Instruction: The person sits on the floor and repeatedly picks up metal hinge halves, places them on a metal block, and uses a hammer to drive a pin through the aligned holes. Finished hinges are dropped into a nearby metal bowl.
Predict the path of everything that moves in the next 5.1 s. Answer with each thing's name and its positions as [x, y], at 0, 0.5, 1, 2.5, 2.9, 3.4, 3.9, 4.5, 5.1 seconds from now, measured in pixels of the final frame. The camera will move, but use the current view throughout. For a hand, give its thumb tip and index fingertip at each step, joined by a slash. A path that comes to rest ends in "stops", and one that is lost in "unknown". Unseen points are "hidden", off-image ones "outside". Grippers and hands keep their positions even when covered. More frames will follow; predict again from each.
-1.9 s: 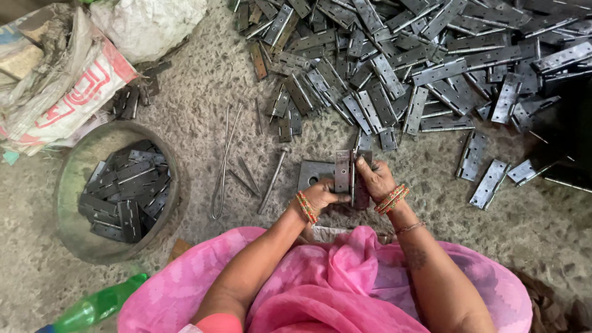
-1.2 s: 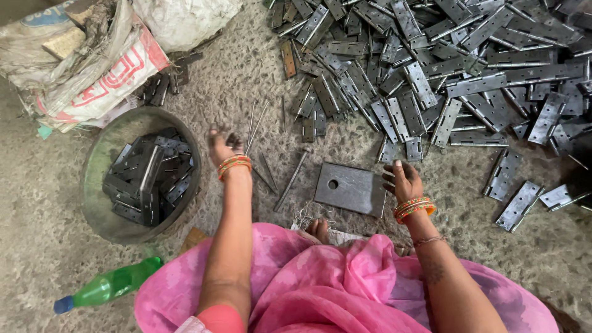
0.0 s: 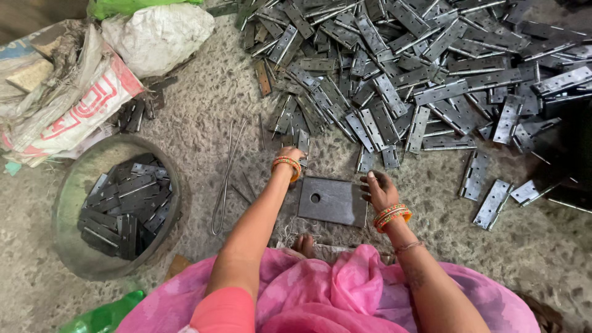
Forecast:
long steel bolt used as hammer: [275, 196] [275, 196] [275, 196] [282, 181] [400, 164] [352, 183] [335, 197] [314, 194] [321, 196]
rusty steel hinge: [302, 144] [313, 157] [351, 192] [374, 203] [373, 202] [359, 205] [361, 204] [372, 196] [347, 200]
left hand: [306, 152]/[303, 152] [314, 175]/[304, 160] [350, 208]/[340, 200] [283, 186]/[274, 188] [370, 182]/[368, 170] [333, 188]/[337, 183] [322, 203]/[320, 194] [307, 203]/[306, 197] [321, 199]/[316, 191]
right hand: [371, 173]/[368, 172] [361, 178]/[361, 176] [350, 186]/[353, 189] [372, 201]/[382, 198] [371, 203]/[381, 204] [362, 206]/[370, 204] [353, 209]/[379, 205] [363, 203]/[374, 195] [370, 192]/[377, 184]

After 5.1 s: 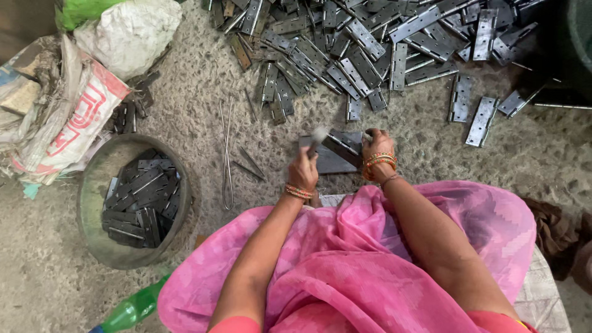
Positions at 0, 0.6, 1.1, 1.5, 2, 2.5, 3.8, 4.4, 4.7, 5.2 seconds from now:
long steel bolt used as hammer: [314, 144] [320, 121] [334, 161] [332, 161] [279, 155] [288, 158] stops
rusty steel hinge: [342, 148] [352, 151] [359, 148] [358, 148] [346, 153] [328, 156] hidden hidden hidden hidden
steel hinge: [353, 108] [353, 108] [353, 108] [353, 108] [353, 108] [353, 108] [350, 98] [312, 126] [279, 90] [337, 144]
left hand: [316, 149]/[310, 143] [313, 146]/[306, 150] [322, 176]/[313, 175] [320, 175]/[313, 173] [282, 166]/[278, 166] [325, 160]/[328, 161] [372, 106]/[349, 86] [307, 117]/[305, 113] [297, 109]/[285, 102] [338, 159]/[330, 153]
right hand: [362, 136]/[367, 127] [356, 159]/[372, 146] [364, 155]/[378, 149] [362, 155]/[374, 149] [345, 153]/[352, 155] [332, 156]/[336, 161] [390, 106]/[389, 98] [377, 115]/[374, 108] [374, 119]/[372, 112] [358, 133]/[365, 129]

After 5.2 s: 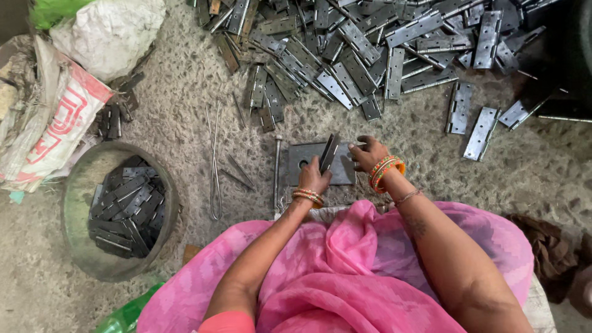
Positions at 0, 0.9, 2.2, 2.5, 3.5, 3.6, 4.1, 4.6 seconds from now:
steel hinge: [328, 154] [338, 158] [340, 162] [340, 162] [340, 162] [340, 162] [340, 162] hidden
steel hinge: [267, 118] [267, 118] [259, 114] [261, 112] [246, 102] [227, 90] [307, 152] [341, 151]
left hand: [329, 171]/[321, 164] [328, 161]/[334, 159] [276, 120]/[256, 114] [264, 126]/[251, 116] [247, 107]/[251, 109] [237, 108]/[234, 106] [308, 168]/[299, 162] [330, 155]/[326, 153]
right hand: [349, 146]/[358, 139] [348, 150]/[344, 144] [354, 149]/[357, 138] [354, 149]/[357, 138] [354, 147]/[354, 137] [353, 146]/[353, 135] [349, 148]/[349, 138] [348, 148]/[348, 139]

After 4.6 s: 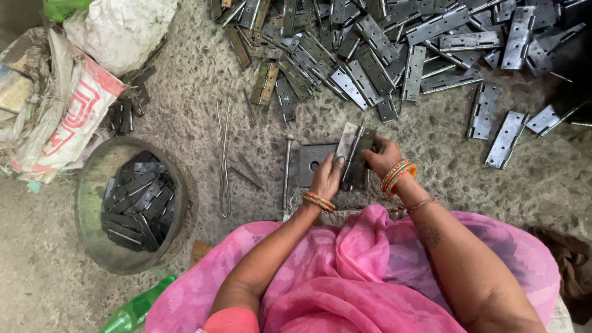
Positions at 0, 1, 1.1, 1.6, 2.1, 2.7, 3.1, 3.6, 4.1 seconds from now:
steel hinge: [286, 100] [286, 100] [286, 100] [286, 93] [283, 126] [310, 153] [315, 151] [343, 166] [334, 176]
left hand: [342, 158]/[338, 155] [339, 164]/[329, 152] [319, 144]/[309, 134] [301, 108]/[278, 95] [283, 124]/[281, 126] [308, 173]/[301, 165] [316, 167]/[313, 163] [344, 185]/[326, 180] [327, 175]/[331, 169]
right hand: [362, 151]/[362, 141] [363, 160]/[372, 143] [365, 156]/[374, 140] [366, 152]/[372, 137] [364, 152]/[369, 138] [362, 149]/[367, 136] [352, 151]/[358, 140] [340, 160]/[341, 155] [345, 168]/[345, 161]

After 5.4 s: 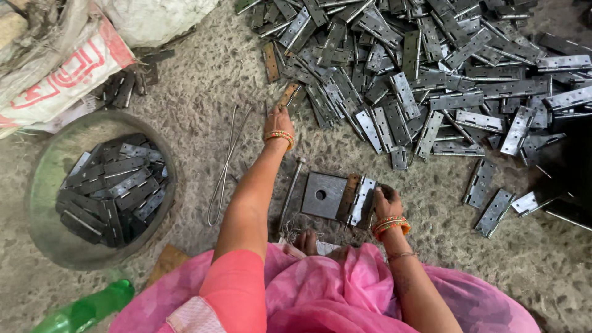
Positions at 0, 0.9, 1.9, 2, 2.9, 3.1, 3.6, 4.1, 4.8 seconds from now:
rusty steel hinge: [289, 95] [310, 154] [363, 199] [361, 199] [363, 199] [365, 199] [366, 202] [366, 202] hidden
steel hinge: [320, 109] [320, 109] [324, 105] [322, 104] [320, 134] [300, 97] [320, 187] [325, 131] [346, 185]
left hand: [292, 118]/[284, 103] [306, 159]/[305, 156] [331, 115]/[317, 110] [332, 116]/[315, 111] [320, 149]/[322, 143] [314, 135]/[307, 124] [316, 199]/[312, 192] [331, 161]/[316, 150] [345, 207]/[335, 195]
right hand: [377, 182]/[382, 179] [377, 187]/[380, 183] [373, 182]/[383, 181] [372, 183]/[383, 182] [373, 183]/[388, 178] [375, 186]/[388, 180] [388, 192]/[396, 184] [380, 197]/[385, 188] [367, 193]/[364, 190]

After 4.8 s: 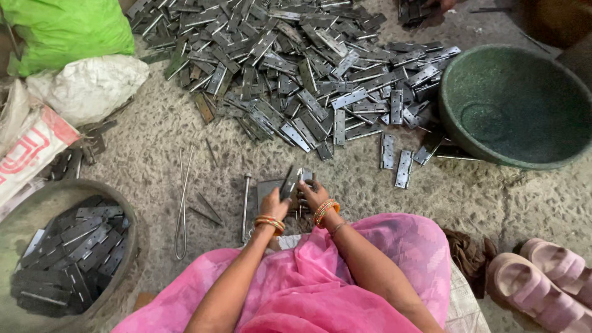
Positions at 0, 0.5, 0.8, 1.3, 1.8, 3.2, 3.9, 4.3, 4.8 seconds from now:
long steel bolt used as hammer: [246, 208] [246, 208] [246, 208] [246, 208] [246, 208] [246, 208] [246, 208] [239, 185] [245, 198]
steel hinge: [288, 182] [306, 179] [309, 177] [302, 178] [289, 185] hidden hidden hidden hidden
stack of steel hinges: hidden hidden hidden hidden hidden [306, 171] [291, 187] stops
left hand: [291, 198]/[281, 192] [302, 191]/[297, 187] [296, 188]/[293, 186] [289, 183]/[291, 183] [284, 194]/[279, 190] [309, 189]/[295, 177] [279, 195]/[280, 177] [252, 196]/[254, 178] [241, 221]/[237, 216]
right hand: [301, 179]/[301, 180] [310, 172]/[308, 171] [312, 173]/[306, 171] [308, 172]/[303, 175] [313, 171]/[316, 175] [297, 176]/[307, 167] [281, 201]/[287, 172] [282, 195]/[283, 178] [281, 195]/[283, 178]

